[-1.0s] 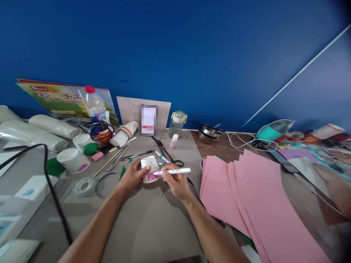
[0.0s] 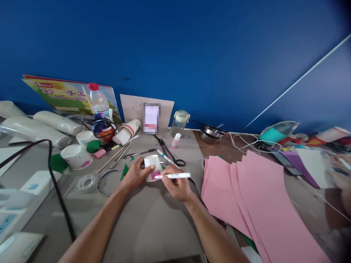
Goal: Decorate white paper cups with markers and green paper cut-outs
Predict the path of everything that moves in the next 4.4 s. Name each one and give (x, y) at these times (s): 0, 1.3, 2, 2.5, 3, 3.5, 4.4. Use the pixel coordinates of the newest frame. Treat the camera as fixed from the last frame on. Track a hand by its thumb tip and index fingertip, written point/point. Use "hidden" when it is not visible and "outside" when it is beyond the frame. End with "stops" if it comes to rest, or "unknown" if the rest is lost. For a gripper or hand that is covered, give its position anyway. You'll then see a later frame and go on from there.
white marker with pink tip: (173, 176) (176, 173) (176, 173) (176, 173) (176, 173) (177, 173) (178, 171)
right hand: (163, 177)/(161, 180) (166, 174)/(165, 179) (167, 173)/(166, 179) stops

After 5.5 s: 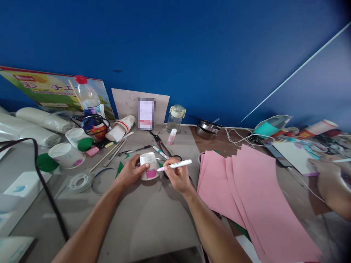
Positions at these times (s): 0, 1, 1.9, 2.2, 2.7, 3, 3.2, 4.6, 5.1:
white marker with pink tip: (174, 166) (174, 166) (178, 164) (187, 157) (169, 166) (167, 169) (167, 170) (176, 165) (177, 167)
left hand: (149, 163)/(147, 162) (150, 162)/(147, 162) (150, 163)/(149, 161) (150, 162)/(149, 162) (143, 157)/(141, 164) (144, 158)/(143, 163) (142, 158)/(146, 159) (146, 161)/(147, 155) (147, 160)/(147, 156)
right hand: (165, 166)/(165, 170) (165, 167)/(165, 172) (168, 165)/(168, 170) (181, 154)/(176, 150) (163, 167)/(160, 158) (162, 169)/(157, 162) (161, 170)/(156, 164) (167, 164)/(164, 165) (166, 167)/(163, 168)

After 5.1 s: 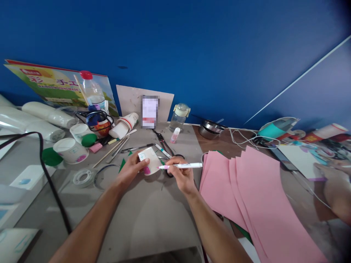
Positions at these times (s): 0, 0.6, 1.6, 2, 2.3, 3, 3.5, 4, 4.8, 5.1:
white marker with pink tip: (180, 166) (176, 172) (178, 170) (177, 170) stops
right hand: (170, 165)/(167, 167) (163, 171)/(161, 174) (166, 169)/(163, 172) (166, 170)/(163, 174) stops

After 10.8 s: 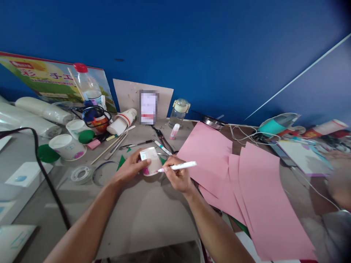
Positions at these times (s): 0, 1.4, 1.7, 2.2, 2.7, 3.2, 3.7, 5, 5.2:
white marker with pink tip: (178, 167) (181, 164) (183, 160) (170, 165) (178, 167) (176, 170) (176, 170) (179, 166) (178, 168)
right hand: (166, 166)/(165, 173) (169, 163)/(168, 168) (174, 153)/(170, 146) (162, 164)/(158, 154) (166, 164)/(160, 167) (163, 167)/(159, 173) (163, 167)/(159, 173) (167, 165)/(163, 170) (166, 165)/(162, 171)

